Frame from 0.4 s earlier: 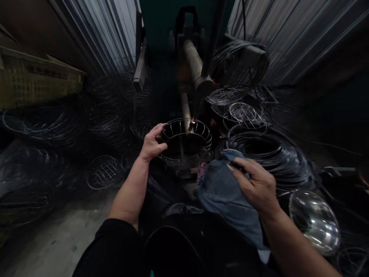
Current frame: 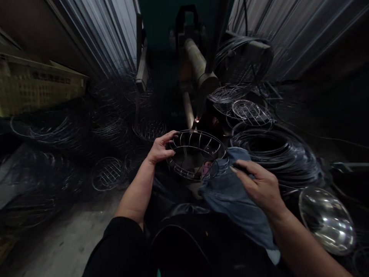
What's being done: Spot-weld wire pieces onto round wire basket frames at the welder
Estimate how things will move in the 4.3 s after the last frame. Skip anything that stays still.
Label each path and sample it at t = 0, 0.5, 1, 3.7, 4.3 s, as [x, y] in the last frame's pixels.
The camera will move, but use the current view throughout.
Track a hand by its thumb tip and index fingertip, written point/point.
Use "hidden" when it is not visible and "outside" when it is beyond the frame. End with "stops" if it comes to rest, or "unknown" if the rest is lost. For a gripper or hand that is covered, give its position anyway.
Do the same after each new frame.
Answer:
round wire basket frame: [197, 155] [198, 178] [203, 182] [195, 165] [195, 171]
yellow and black long-nose pliers: [265, 209] [265, 209] [265, 209] hidden [218, 191]
left hand: [174, 152]/[178, 132] [178, 165]/[192, 148] [184, 166]/[199, 151] [183, 166]/[173, 147] [184, 175]/[173, 155]
right hand: [234, 168]/[232, 163] [216, 162]/[212, 158] [216, 166]/[214, 168] unknown

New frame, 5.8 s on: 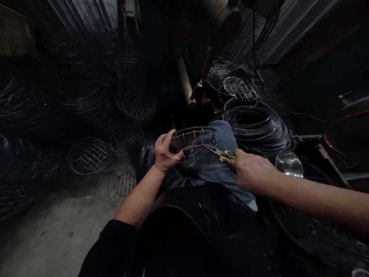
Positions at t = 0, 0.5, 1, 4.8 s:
round wire basket frame: [194, 146] [195, 145] [194, 145] [204, 159]
yellow and black long-nose pliers: [224, 156] [217, 161] [225, 152] hidden
left hand: [181, 150]/[174, 130] [183, 149]/[175, 130] [181, 149]/[175, 130] [180, 149]/[186, 133]
right hand: [237, 173]/[236, 174] [224, 189]/[223, 183] [241, 166]/[238, 167] unknown

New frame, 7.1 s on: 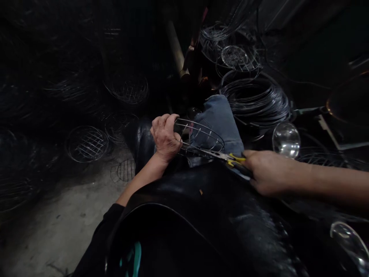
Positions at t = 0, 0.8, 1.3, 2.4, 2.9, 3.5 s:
round wire basket frame: [197, 140] [200, 140] [198, 141] [198, 135] stops
yellow and black long-nose pliers: [232, 160] [234, 161] [231, 163] [228, 160] [240, 141] [223, 143]
left hand: [174, 134]/[178, 117] [175, 133]/[180, 116] [173, 135]/[178, 118] [175, 127]/[181, 109] [178, 118]/[186, 102] [182, 114]/[186, 103]
right hand: [252, 177]/[251, 178] [271, 190]/[248, 186] [265, 195]/[250, 194] [255, 190]/[238, 183] [259, 164]/[242, 161] [242, 154]/[237, 158]

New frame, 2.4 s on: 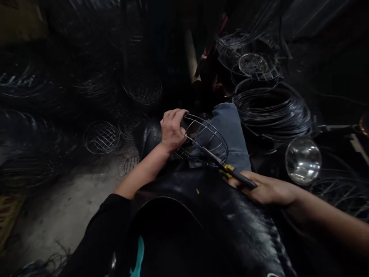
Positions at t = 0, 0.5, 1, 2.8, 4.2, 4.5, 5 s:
round wire basket frame: [201, 142] [202, 138] [201, 141] [203, 128] [202, 134] stops
yellow and black long-nose pliers: [228, 170] [244, 153] [226, 153] [254, 135] hidden [229, 147] [230, 149]
left hand: [180, 131]/[188, 115] [183, 123]/[194, 109] [188, 120]/[193, 110] [179, 117]/[185, 101] [182, 124]/[185, 110] stops
right hand: [251, 204]/[235, 195] [260, 179]/[243, 174] [244, 166]/[239, 169] [263, 158]/[251, 154] unknown

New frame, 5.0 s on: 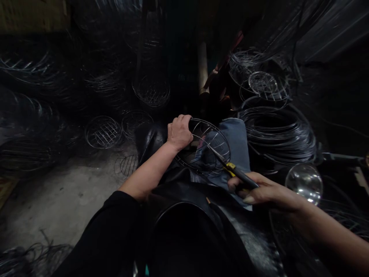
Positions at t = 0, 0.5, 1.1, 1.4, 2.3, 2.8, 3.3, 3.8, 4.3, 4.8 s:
yellow and black long-nose pliers: [231, 167] [234, 168] [228, 167] [224, 170] [227, 166] [219, 166] [215, 165] [217, 162] [219, 165] [227, 160]
left hand: [187, 133]/[191, 119] [187, 132]/[191, 120] [187, 133]/[191, 120] [186, 133]/[190, 121] [186, 133]/[190, 121] [185, 133]/[190, 121] [184, 133]/[189, 122] [186, 139]/[190, 119] [202, 150]/[192, 118] [201, 152]/[190, 116]
right hand: [247, 199]/[232, 191] [246, 197]/[233, 189] [240, 197]/[230, 192] [230, 194]/[222, 189] [229, 195]/[223, 188] [221, 195]/[215, 190] [211, 189]/[208, 185] [217, 185]/[213, 182] [219, 189]/[213, 182] [228, 191]/[221, 182]

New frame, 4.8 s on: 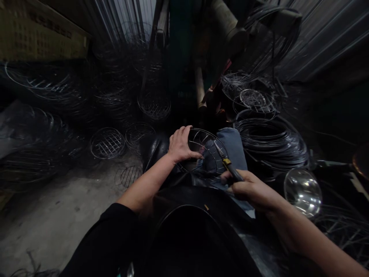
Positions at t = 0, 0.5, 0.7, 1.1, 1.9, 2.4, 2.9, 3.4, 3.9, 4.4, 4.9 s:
round wire basket frame: [201, 152] [198, 151] [198, 149] [194, 149] [194, 149] [195, 149] [194, 151] [192, 144] [195, 114] [194, 110] [195, 107]
yellow and black long-nose pliers: [227, 162] [222, 166] [220, 163] [227, 160] [228, 156] [227, 158] [215, 161] [219, 150] [220, 117] [213, 113] [215, 124]
left hand: [202, 157]/[191, 125] [209, 169]/[202, 150] [209, 167]/[203, 144] [204, 165]/[204, 146] [203, 165]/[205, 148] [202, 165]/[203, 147] [200, 159]/[202, 148] [203, 158]/[200, 141] [202, 131]/[201, 111] [204, 126]/[198, 106] [203, 123]/[198, 103]
right hand: [229, 190]/[223, 183] [228, 193]/[220, 184] [226, 184]/[216, 177] [228, 182]/[221, 175] [230, 182]/[225, 176] [227, 180]/[223, 177] [211, 178]/[209, 176] [217, 173]/[216, 170] [220, 139]/[217, 136] [216, 133]/[212, 131] [215, 144]/[209, 139]

